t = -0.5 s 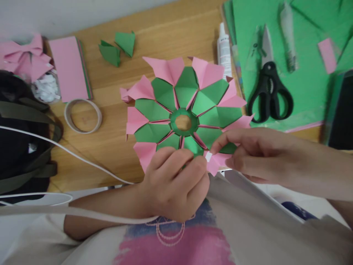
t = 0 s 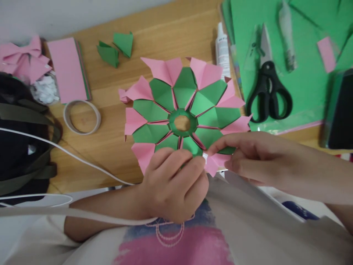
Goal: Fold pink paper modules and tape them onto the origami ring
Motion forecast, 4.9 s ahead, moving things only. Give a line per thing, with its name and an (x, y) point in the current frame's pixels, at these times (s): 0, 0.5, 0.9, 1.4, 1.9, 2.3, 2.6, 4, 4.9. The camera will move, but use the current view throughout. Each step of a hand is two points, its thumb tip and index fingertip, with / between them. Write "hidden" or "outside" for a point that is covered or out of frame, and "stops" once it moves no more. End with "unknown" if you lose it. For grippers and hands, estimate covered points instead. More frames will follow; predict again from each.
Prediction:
pink and green origami ring: (182, 123) (183, 123) (182, 123) (185, 127) (185, 128) (185, 129) (185, 129) (187, 128) (194, 136)
small white strip of tape: (205, 156) (205, 156) hidden hidden hidden hidden hidden (213, 161) hidden
left hand: (198, 172)/(200, 176) (202, 172)/(199, 178) (202, 171)/(200, 179) (213, 173)/(214, 170) (217, 172)/(213, 173) (215, 172)/(214, 170) (214, 181)/(218, 172) (201, 163)/(200, 164) (174, 140)/(167, 151)
right hand: (221, 160)/(205, 158) (222, 162)/(222, 172) (233, 175)/(220, 156) (221, 183)/(216, 181) (218, 184)/(213, 185) (217, 191)/(212, 190) (216, 190)/(213, 188) (219, 174)/(220, 171) (202, 172)/(205, 159)

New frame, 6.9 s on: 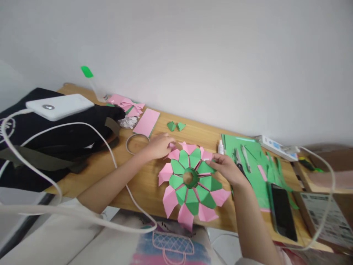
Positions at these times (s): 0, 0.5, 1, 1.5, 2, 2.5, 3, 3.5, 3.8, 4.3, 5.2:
pink and green origami ring: (190, 179) (186, 179) (189, 177) (195, 176) (178, 169) (173, 168) (175, 167) (175, 166) (177, 167) (176, 167) (187, 172)
folded pink paper module: (172, 145) (158, 135) stops
small white strip of tape: hidden hidden (198, 156) (205, 156) hidden hidden hidden hidden (152, 124) hidden hidden
left hand: (172, 147)/(175, 148) (161, 134)/(159, 133) (199, 155)/(197, 156) (199, 157)/(196, 161) (195, 159)/(191, 164) (195, 162)/(192, 168) (194, 163)/(192, 168) (197, 160)/(191, 166) (152, 124)/(149, 128) (130, 116)/(127, 120) (200, 152)/(200, 154)
right hand: (205, 161)/(207, 165) (197, 160)/(199, 160) (202, 156)/(200, 157) (208, 156)/(207, 158) (204, 163)/(202, 169) (202, 165)/(198, 167) (202, 165)/(198, 168) (202, 165)/(199, 167) (204, 163)/(201, 166) (204, 162)/(200, 165) (210, 165)/(208, 167)

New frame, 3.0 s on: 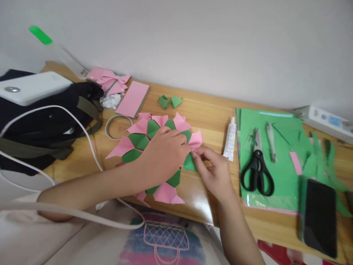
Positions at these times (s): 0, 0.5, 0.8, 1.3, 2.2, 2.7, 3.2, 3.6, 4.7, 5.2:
pink and green origami ring: (156, 156) (157, 155) (162, 155) (161, 156) (173, 162) (174, 165) (165, 160) stops
left hand: (184, 151)/(181, 157) (187, 147)/(179, 154) (123, 101)/(124, 107) (104, 93)/(103, 99) (192, 137)/(194, 139) (175, 131)/(176, 137) (166, 128)/(167, 137) (165, 130)/(168, 139) (168, 127)/(171, 137) (168, 125)/(169, 135)
right hand: (194, 155)/(190, 157) (194, 154)/(191, 157) (198, 151)/(195, 154) (197, 150)/(195, 153) (205, 154)/(205, 157) (201, 141)/(200, 144) (193, 140)/(191, 139) (193, 142)/(188, 139) (186, 138)/(185, 137) (184, 135)/(182, 136)

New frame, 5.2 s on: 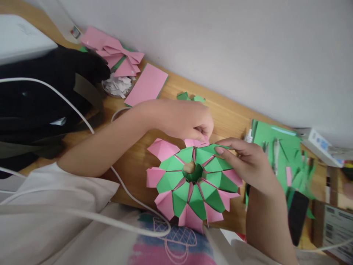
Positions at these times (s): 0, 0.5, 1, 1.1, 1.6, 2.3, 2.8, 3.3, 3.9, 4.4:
pink and green origami ring: (192, 175) (192, 175) (193, 175) (194, 175) (195, 178) (194, 182) (196, 183) (200, 187) (197, 196) (200, 195)
left hand: (203, 138)/(199, 148) (202, 136)/(198, 147) (204, 135)/(199, 146) (205, 136)/(199, 146) (201, 137)/(200, 149) (206, 146)/(213, 143) (197, 146)/(205, 147) (194, 152)/(190, 147) (200, 157)/(195, 158) (203, 161)/(197, 161)
right hand: (217, 151)/(213, 151) (214, 151)/(211, 151) (216, 149)/(208, 152) (216, 148)/(208, 152) (215, 149)/(207, 153) (206, 153)/(207, 158) (207, 151)/(204, 154) (215, 149)/(216, 159) (215, 169)/(227, 182) (215, 158)/(207, 144)

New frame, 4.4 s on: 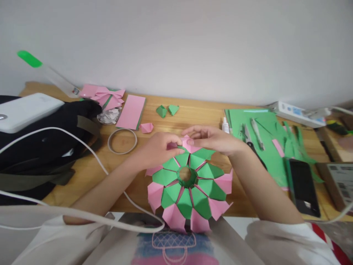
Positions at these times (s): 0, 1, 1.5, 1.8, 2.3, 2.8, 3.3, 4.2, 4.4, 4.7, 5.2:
pink and green origami ring: (187, 178) (185, 173) (185, 173) (185, 173) (182, 174) (181, 173) (180, 173) (180, 173) (181, 173) stops
left hand: (183, 150)/(179, 152) (181, 145)/(177, 147) (180, 146)/(180, 147) (178, 145)/(179, 147) (177, 145)/(176, 150) (178, 145)/(174, 150) (178, 144)/(173, 150) (178, 142)/(171, 148) stops
right hand: (189, 143)/(183, 136) (189, 142)/(183, 131) (187, 139)/(183, 132) (192, 136)/(189, 135) (185, 142)/(184, 141) (183, 143)/(182, 144) (185, 142)/(183, 142) (188, 141)/(187, 142) (190, 142)/(186, 134) (188, 138)/(186, 134) (183, 138)/(184, 140)

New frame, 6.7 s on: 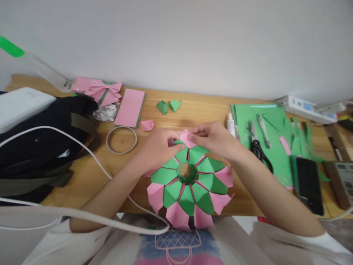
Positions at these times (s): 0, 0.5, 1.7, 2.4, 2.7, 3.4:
pink and green origami ring: (187, 174) (187, 174) (187, 175) (187, 177) (187, 179) (187, 189)
left hand: (183, 146)/(177, 151) (182, 144)/(174, 149) (180, 147)/(170, 144) (181, 145)/(177, 146) (174, 147)/(175, 141) (185, 156)/(169, 155)
right hand: (187, 138)/(189, 142) (188, 140)/(189, 140) (187, 141)/(191, 142) (187, 141)/(196, 143) (190, 145)/(202, 146) (198, 130)/(200, 142)

